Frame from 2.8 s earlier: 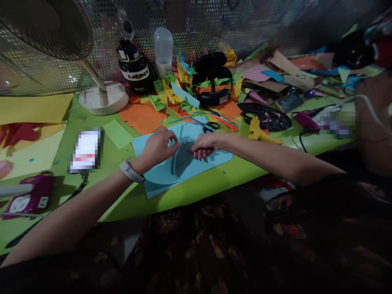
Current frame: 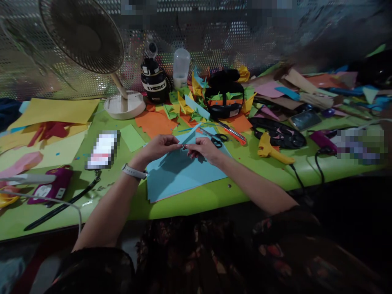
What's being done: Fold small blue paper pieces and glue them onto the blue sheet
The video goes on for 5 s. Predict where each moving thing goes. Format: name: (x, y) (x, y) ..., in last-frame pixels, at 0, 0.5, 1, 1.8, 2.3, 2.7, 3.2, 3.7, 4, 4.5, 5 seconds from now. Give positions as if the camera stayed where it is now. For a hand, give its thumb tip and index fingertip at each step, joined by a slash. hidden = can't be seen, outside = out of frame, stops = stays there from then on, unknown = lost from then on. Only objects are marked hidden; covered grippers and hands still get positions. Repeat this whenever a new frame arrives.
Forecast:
folded light blue paper piece: (183, 145) (186, 154) (189, 163) (175, 140) (174, 141) (173, 140) (172, 137) stops
left hand: (183, 146)/(180, 148) (180, 159)/(178, 159) (183, 156)/(180, 155) (182, 138)/(177, 144) (180, 139)/(177, 136) (181, 138)/(177, 138) (181, 137)/(180, 140) (187, 144)/(180, 141) (187, 143)/(184, 141) stops
right hand: (183, 146)/(188, 150) (193, 143)/(191, 146) (190, 161)/(194, 164) (179, 149)/(186, 153) (186, 156)/(179, 155) (185, 154)/(185, 154) (184, 146)/(190, 149) stops

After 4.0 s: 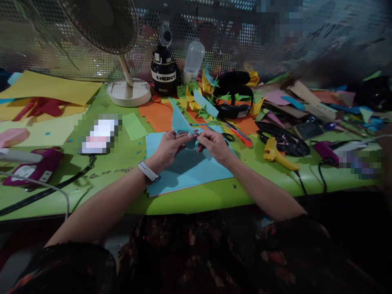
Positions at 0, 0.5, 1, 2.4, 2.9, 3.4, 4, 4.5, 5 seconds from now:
folded light blue paper piece: (183, 127) (182, 127) (182, 127) (179, 127) (176, 126) (176, 125) (177, 125) (192, 133) (196, 139)
left hand: (196, 136)/(191, 134) (196, 135)/(194, 135) (195, 135)/(193, 133) (193, 132)/(191, 132) (191, 130)/(190, 128) (190, 129)/(188, 126) (192, 131)/(191, 129) (198, 147)/(195, 145) (197, 156)/(195, 153)
right hand: (194, 137)/(199, 143) (193, 138)/(198, 144) (193, 138)/(197, 144) (192, 138)/(195, 143) (191, 140)/(194, 145) (190, 141)/(191, 148) (195, 136)/(198, 144) (196, 134)/(200, 134) (195, 139)/(202, 145)

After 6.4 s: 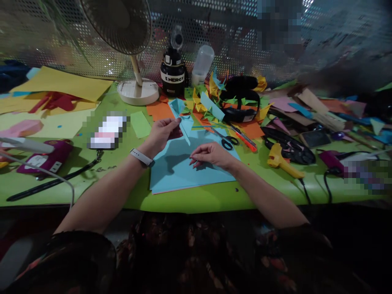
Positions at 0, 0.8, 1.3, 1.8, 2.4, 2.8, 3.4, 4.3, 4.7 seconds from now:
folded light blue paper piece: (182, 117) (195, 126) (196, 122) (196, 123) (197, 124) (197, 124) (197, 124) (192, 122) (194, 123)
left hand: (185, 118)/(179, 126) (197, 132)/(192, 138) (197, 128)/(195, 133) (198, 138)/(196, 137) (200, 137)/(198, 140) (199, 137)/(198, 141) (201, 137)/(201, 142) (197, 132)/(196, 137) (197, 131)/(197, 138)
right hand: (192, 153)/(193, 154) (197, 151)/(192, 149) (201, 139)/(202, 145) (202, 137)/(205, 144) (201, 138)/(206, 145) (201, 138)/(206, 145) (201, 139)/(206, 145) (202, 135)/(205, 133) (196, 136)/(198, 143)

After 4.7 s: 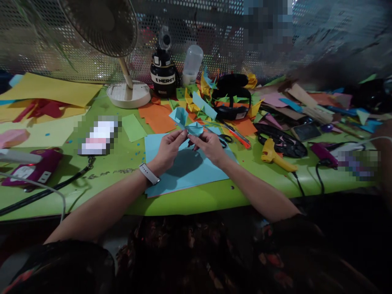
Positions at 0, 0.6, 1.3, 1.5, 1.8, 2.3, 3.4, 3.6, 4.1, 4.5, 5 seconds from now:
folded light blue paper piece: (186, 123) (186, 125) (186, 124) (188, 126) (190, 126) (188, 131) (191, 129) (191, 128) (192, 125) (196, 128) (195, 133)
left hand: (189, 131)/(190, 138) (189, 131)/(188, 137) (189, 131)/(187, 137) (189, 131)/(189, 137) (188, 132)/(190, 137) (195, 142)/(195, 148) (195, 136)/(194, 150) (200, 140)/(196, 151) (198, 138)/(195, 150) (195, 145)/(186, 151) (182, 137)/(187, 132)
right hand: (188, 136)/(191, 144) (193, 131)/(191, 143) (195, 131)/(192, 148) (195, 131)/(200, 147) (198, 128)/(203, 145) (196, 131)/(201, 146) (197, 131)/(202, 144) (196, 132)/(201, 145) (198, 132)/(200, 150) (217, 118)/(206, 138) (205, 124)/(209, 133)

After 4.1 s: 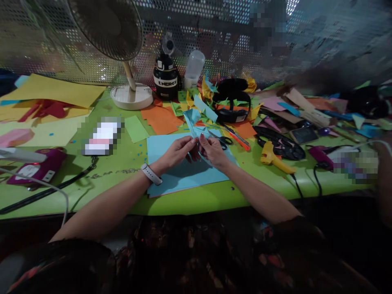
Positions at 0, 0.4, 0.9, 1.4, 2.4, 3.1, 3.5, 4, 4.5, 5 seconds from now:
folded light blue paper piece: (195, 127) (198, 130) (197, 135) (192, 131) (195, 136) (188, 139) (199, 128) (200, 126) (197, 129) (191, 143)
left hand: (200, 139)/(197, 151) (197, 146)/(189, 152) (184, 138)/(189, 134) (187, 137)/(187, 128) (181, 136)/(176, 136) (175, 124)/(176, 119) (188, 134)/(189, 129) (189, 137)/(188, 131) (185, 139)/(184, 140) (179, 139)/(180, 141)
right hand: (201, 134)/(202, 152) (218, 121)/(208, 140) (207, 127)/(211, 135) (204, 130)/(210, 139) (209, 127)/(214, 138) (199, 140)/(205, 143) (199, 132)/(205, 136) (197, 135)/(202, 136) (206, 131)/(208, 132) (275, 165)/(277, 153)

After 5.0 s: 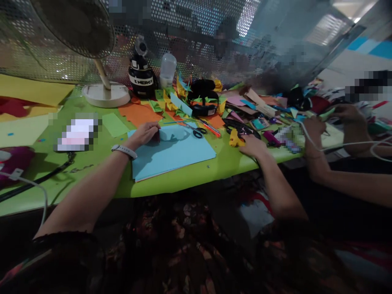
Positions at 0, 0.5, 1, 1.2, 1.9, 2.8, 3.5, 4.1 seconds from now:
yellow hot glue gun: (236, 140) (243, 126) (182, 133) stops
right hand: (240, 147)/(241, 138) (235, 134)/(236, 133) (179, 144)/(179, 142) (177, 143)/(176, 140) stops

